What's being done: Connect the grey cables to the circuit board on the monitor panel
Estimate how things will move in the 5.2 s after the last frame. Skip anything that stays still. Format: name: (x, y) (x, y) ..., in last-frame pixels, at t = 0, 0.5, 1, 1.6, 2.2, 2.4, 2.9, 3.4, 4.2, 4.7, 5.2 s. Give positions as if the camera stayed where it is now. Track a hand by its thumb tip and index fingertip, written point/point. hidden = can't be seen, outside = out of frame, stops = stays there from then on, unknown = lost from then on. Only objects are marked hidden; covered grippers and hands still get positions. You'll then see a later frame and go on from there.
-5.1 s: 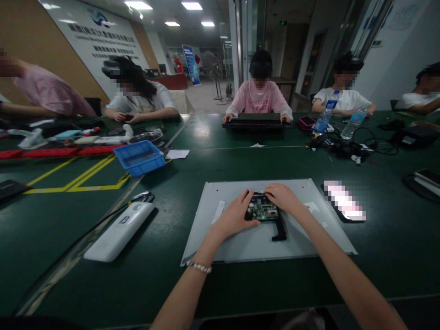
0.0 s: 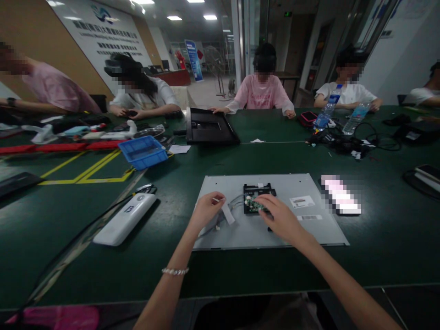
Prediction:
long white tape strip: (228, 213) (226, 211) (230, 214) (229, 215) (228, 208) (229, 205) (222, 202) stops
short white tape strip: (278, 204) (278, 204) (278, 204) (278, 204) (278, 203) (279, 203) (286, 203) stops
small white tape piece: (261, 185) (261, 185) (261, 185) (261, 185) (261, 185) (261, 185) (261, 185) (261, 186) (269, 184) (274, 184) (274, 184)
left hand: (225, 201)/(226, 201) (224, 209)/(227, 204) (227, 217)/(230, 205) (231, 221)/(230, 206) (234, 224)/(239, 214) (228, 220)/(235, 219) (221, 213)/(225, 214) (255, 193)/(256, 191) (265, 178)/(266, 180) (256, 179)/(259, 177) (221, 195)/(226, 192)
right hand: (264, 211)/(254, 201) (236, 237)/(228, 228) (230, 268)/(228, 231) (241, 251)/(236, 231) (281, 205)/(277, 199) (281, 207)/(278, 202) (289, 200)/(288, 199) stops

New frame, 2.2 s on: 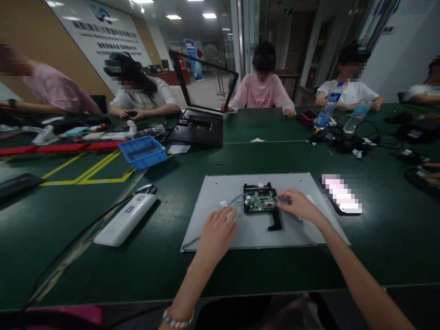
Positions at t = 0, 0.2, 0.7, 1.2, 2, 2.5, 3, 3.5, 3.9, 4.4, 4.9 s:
long white tape strip: (228, 208) (229, 205) (222, 202) stops
short white tape strip: (278, 203) (278, 203) (286, 203) (288, 200) (287, 200) (287, 200) (288, 201) (288, 201) hidden hidden hidden
small white tape piece: (261, 185) (261, 185) (261, 185) (260, 186) (269, 184) (274, 183) (274, 183) (274, 183) (273, 184) (262, 185) (262, 184)
left hand: (234, 224)/(238, 215) (228, 221)/(235, 219) (221, 214)/(225, 215) (255, 194)/(256, 191) (265, 178)/(266, 180) (256, 179)/(259, 177) (221, 195)/(226, 192) (222, 190)/(225, 189) (257, 210)/(249, 182) stops
right hand: (281, 205)/(277, 199) (281, 207)/(278, 202) (289, 200)/(288, 199) (291, 200)/(288, 199) (289, 202)/(286, 198) (289, 202)/(286, 198) (291, 201)/(288, 198) (290, 196)/(289, 191) (276, 187)/(273, 186) (267, 185)/(263, 185) (265, 185)/(262, 186)

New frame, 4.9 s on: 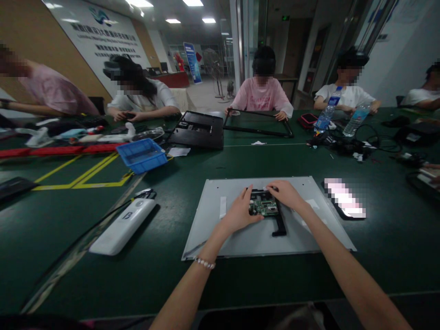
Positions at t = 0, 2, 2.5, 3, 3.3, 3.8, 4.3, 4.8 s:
right hand: (269, 189)/(266, 190) (291, 203)/(286, 200) (290, 205)/(283, 200) (290, 205)/(283, 197) (290, 206)/(283, 199) (289, 206)/(285, 203) (290, 202)/(284, 201) (284, 204)/(280, 199)

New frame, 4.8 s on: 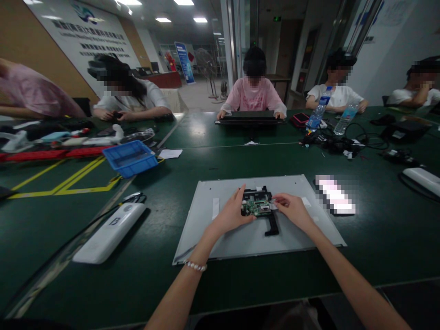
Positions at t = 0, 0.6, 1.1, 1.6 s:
left hand: (254, 218)/(244, 185) (268, 213)/(274, 205) (269, 216)/(275, 208) (269, 216)/(275, 201)
right hand: (276, 204)/(273, 199) (276, 204)/(272, 203) (278, 208)/(274, 209) (282, 205)/(275, 205)

